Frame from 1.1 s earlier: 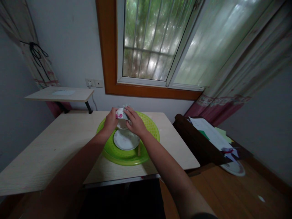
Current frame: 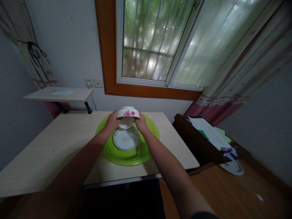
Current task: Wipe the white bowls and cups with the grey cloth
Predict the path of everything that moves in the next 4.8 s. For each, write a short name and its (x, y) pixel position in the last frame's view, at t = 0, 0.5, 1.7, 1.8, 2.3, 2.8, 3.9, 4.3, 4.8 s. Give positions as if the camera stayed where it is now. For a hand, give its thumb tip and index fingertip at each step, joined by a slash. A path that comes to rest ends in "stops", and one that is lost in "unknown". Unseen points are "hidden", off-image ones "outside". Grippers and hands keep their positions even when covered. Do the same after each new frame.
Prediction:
white bowl with flower pattern: (128, 114) (126, 115) (123, 114) (121, 114) (121, 113) (125, 115) (126, 115) (129, 113) (127, 115)
left hand: (121, 117)/(123, 113) (119, 117)/(121, 113) (116, 116)/(118, 110) (116, 116)/(118, 110) (115, 114)/(116, 109) (116, 115)/(119, 109) (118, 117)/(120, 112) (121, 116)/(122, 114) (119, 118)/(122, 114)
right hand: (134, 116)/(132, 113) (135, 117)/(133, 111) (131, 118)/(129, 109) (128, 120)/(125, 109) (129, 119)/(127, 107) (134, 119)/(131, 111) (136, 118)/(134, 111) (134, 114)/(133, 114) (136, 118)/(134, 111)

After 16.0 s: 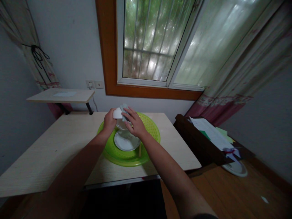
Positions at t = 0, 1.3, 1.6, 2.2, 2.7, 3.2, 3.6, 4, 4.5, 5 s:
white bowl with flower pattern: (120, 114) (121, 114) (121, 114) (121, 115) (123, 116) (127, 120) (127, 123) (131, 116) (132, 114) (129, 113)
grey cloth: (124, 111) (127, 111) (123, 111) (126, 112) (127, 114) (134, 122) (138, 127) (142, 113) (141, 113) (138, 112)
left hand: (117, 116)/(118, 110) (118, 116)/(119, 111) (118, 116)/(120, 111) (117, 116)/(120, 110) (119, 117)/(121, 111) (123, 119)/(125, 112) (124, 118)/(125, 114) (119, 112)/(121, 113) (128, 120)/(125, 111) (126, 120)/(120, 110)
right hand: (126, 122)/(122, 114) (129, 120)/(125, 110) (125, 122)/(122, 112) (128, 120)/(124, 111) (130, 117)/(125, 112) (136, 111)/(130, 116) (133, 115)/(129, 117) (139, 111)/(139, 108) (136, 115)/(139, 107) (133, 116)/(138, 106)

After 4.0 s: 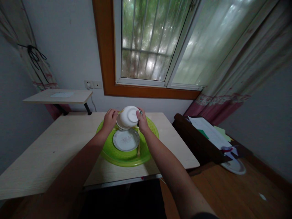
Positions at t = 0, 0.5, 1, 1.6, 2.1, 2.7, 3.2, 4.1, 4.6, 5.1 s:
white bowl with flower pattern: (129, 116) (130, 114) (127, 113) (126, 113) (125, 113) (122, 115) (125, 114) (120, 110) stops
grey cloth: (140, 113) (139, 113) (137, 112) (135, 116) (135, 113) (127, 109) (133, 115) (129, 111) (127, 110) (129, 113)
left hand: (117, 112)/(119, 113) (126, 121)/(124, 111) (125, 120)/(118, 110) (125, 121)/(119, 109) (125, 120)/(119, 109) (124, 120)/(122, 110) (123, 121)/(122, 110) (122, 117)/(114, 106) stops
right hand: (137, 111)/(137, 108) (134, 115)/(137, 107) (131, 116)/(136, 106) (137, 111)/(135, 107) (136, 112)/(134, 107) (127, 118)/(124, 110) (136, 112)/(133, 107) (129, 116)/(128, 108) (127, 119)/(124, 110) (130, 116)/(128, 107)

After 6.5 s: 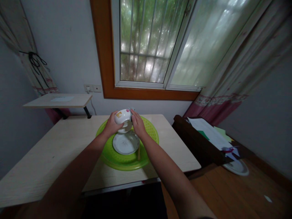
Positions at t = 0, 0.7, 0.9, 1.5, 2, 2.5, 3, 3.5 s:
grey cloth: (132, 114) (125, 113) (127, 113) (134, 117) (133, 118) (133, 115) (135, 116) (128, 114)
right hand: (133, 116)/(130, 110) (126, 121)/(121, 114) (129, 119)/(125, 112) (126, 121)/(132, 110) (127, 123)/(130, 111) (130, 119)/(132, 109) (135, 116)/(133, 111) (130, 119)/(126, 113)

